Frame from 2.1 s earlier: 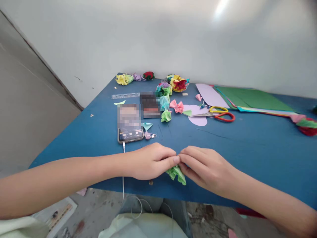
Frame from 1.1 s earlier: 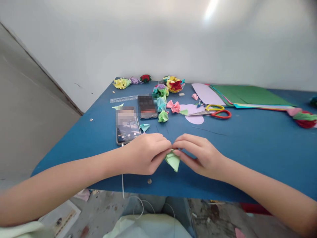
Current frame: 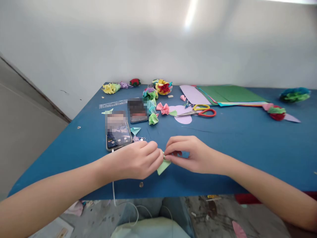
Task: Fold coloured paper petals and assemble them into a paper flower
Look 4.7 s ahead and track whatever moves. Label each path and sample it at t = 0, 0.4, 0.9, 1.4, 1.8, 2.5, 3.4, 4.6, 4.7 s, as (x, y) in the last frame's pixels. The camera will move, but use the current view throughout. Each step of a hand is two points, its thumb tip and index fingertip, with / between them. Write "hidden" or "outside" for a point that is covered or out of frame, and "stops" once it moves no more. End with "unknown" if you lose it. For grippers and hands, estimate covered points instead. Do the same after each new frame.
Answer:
light green folded paper flower: (163, 165) (161, 171) (162, 165) (159, 167) (161, 170) (160, 166) (162, 158) (164, 151) (163, 151)
left hand: (156, 160)/(157, 156) (157, 160)/(155, 160) (162, 154)/(155, 163) (155, 158)/(155, 161) (159, 159)/(153, 163) (158, 158)/(157, 159) (159, 150)/(157, 155) (157, 151)/(153, 153) (157, 154)/(153, 154)
right hand: (168, 157)/(166, 158) (168, 164)/(166, 168) (167, 159)/(166, 160) (166, 160)/(163, 162) (165, 163)/(165, 164) (167, 160)/(165, 161) (168, 156)/(163, 154) (170, 160)/(170, 160) (169, 154)/(170, 153)

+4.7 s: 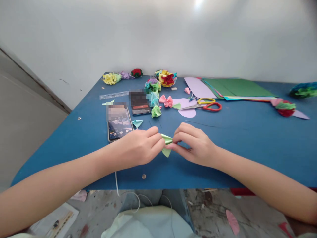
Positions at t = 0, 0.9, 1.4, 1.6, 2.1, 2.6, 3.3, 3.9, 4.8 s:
light green folded paper flower: (166, 143) (163, 152) (163, 157) (164, 158) (165, 159) (165, 157) (166, 156) (167, 145) (165, 146)
left hand: (160, 146)/(155, 147) (159, 147)/(162, 147) (162, 149)/(158, 153) (160, 149)/(155, 155) (161, 153)/(155, 157) (160, 152)/(155, 158) (164, 149)/(157, 157) (161, 151)/(161, 150) (163, 146)/(158, 150)
right hand: (172, 147)/(173, 146) (170, 149)/(167, 146) (169, 153)/(166, 151) (170, 152)/(166, 149) (171, 155)/(165, 151) (170, 154)/(165, 150) (172, 153)/(167, 149) (176, 148)/(169, 146) (173, 149)/(167, 143)

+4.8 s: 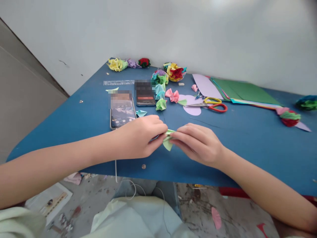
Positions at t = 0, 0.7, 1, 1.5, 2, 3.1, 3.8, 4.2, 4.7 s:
light green folded paper flower: (168, 139) (168, 134) (169, 130) (167, 139) (164, 152) (169, 149) (171, 145) stops
left hand: (167, 138)/(160, 143) (161, 135)/(163, 134) (161, 136)/(166, 135) (166, 131)/(168, 127) (168, 140)/(166, 145) (166, 138)/(167, 142) (167, 134)/(171, 135) (167, 136)/(173, 134) (165, 134)/(173, 136)
right hand: (176, 143)/(171, 137) (177, 136)/(174, 130) (177, 138)/(173, 133) (175, 139)/(174, 138) (172, 150)/(174, 149) (175, 144)/(167, 141) (178, 139)/(173, 135) stops

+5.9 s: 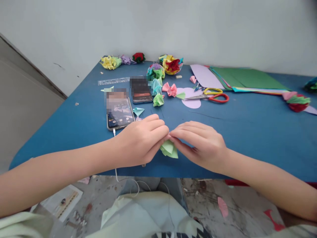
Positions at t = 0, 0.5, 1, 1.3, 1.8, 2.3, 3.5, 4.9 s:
light green folded paper flower: (169, 148) (170, 154) (173, 150) (171, 150) (170, 147) (169, 142) (171, 143) (170, 147)
left hand: (167, 138)/(161, 142) (168, 140)/(161, 145) (165, 142)/(162, 142) (164, 139)/(159, 142) (165, 140)/(162, 142) (163, 138)/(166, 138) (167, 139)/(162, 139) (166, 146)/(160, 149)
right hand: (173, 141)/(170, 139) (174, 146)/(172, 143) (174, 142)/(169, 140) (172, 141)/(169, 138) (172, 138)/(172, 139) (174, 134)/(171, 135) (174, 137)/(171, 136) (173, 142)/(174, 145)

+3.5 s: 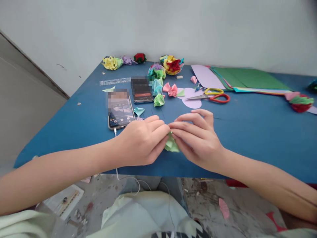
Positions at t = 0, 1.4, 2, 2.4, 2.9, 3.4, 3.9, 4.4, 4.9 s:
light green folded paper flower: (171, 143) (171, 147) (182, 133) (170, 126) (166, 126) (169, 129) (168, 136) (167, 143) (170, 143)
left hand: (167, 138)/(163, 138) (166, 145)/(160, 148) (168, 124)/(176, 118) (172, 128)/(180, 120) (174, 135)/(175, 122) (168, 116)/(175, 121) (169, 138)/(168, 134) (165, 138)/(165, 139) (168, 136)/(165, 139)
right hand: (174, 137)/(171, 135) (173, 141)/(174, 144) (192, 138)/(194, 144) (180, 135)/(179, 132) (177, 129)/(175, 125) (178, 129)/(177, 126) (175, 134)/(171, 130) (175, 136)/(174, 137) (176, 138)/(171, 134)

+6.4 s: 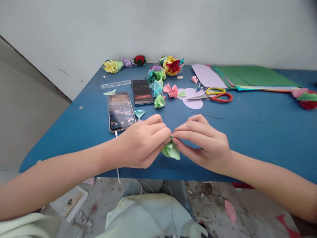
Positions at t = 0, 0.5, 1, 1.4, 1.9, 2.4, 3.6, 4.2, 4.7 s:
light green folded paper flower: (170, 149) (170, 153) (170, 154) (168, 154) (169, 149) (168, 136) (166, 117) (170, 128) (171, 133)
left hand: (167, 143)/(164, 145) (171, 144)/(160, 148) (168, 145)/(163, 148) (168, 145)/(160, 149) (166, 146)/(161, 148) (168, 142)/(161, 143) (164, 116)/(175, 114) (171, 127)/(179, 122) (173, 132)/(179, 128)
right hand: (176, 142)/(174, 141) (175, 144)/(172, 143) (176, 144)/(173, 144) (174, 146)/(173, 145) (173, 142)/(172, 143) (172, 139)/(172, 140) (177, 134)/(172, 129) (178, 135)/(175, 130) (179, 131)/(176, 126)

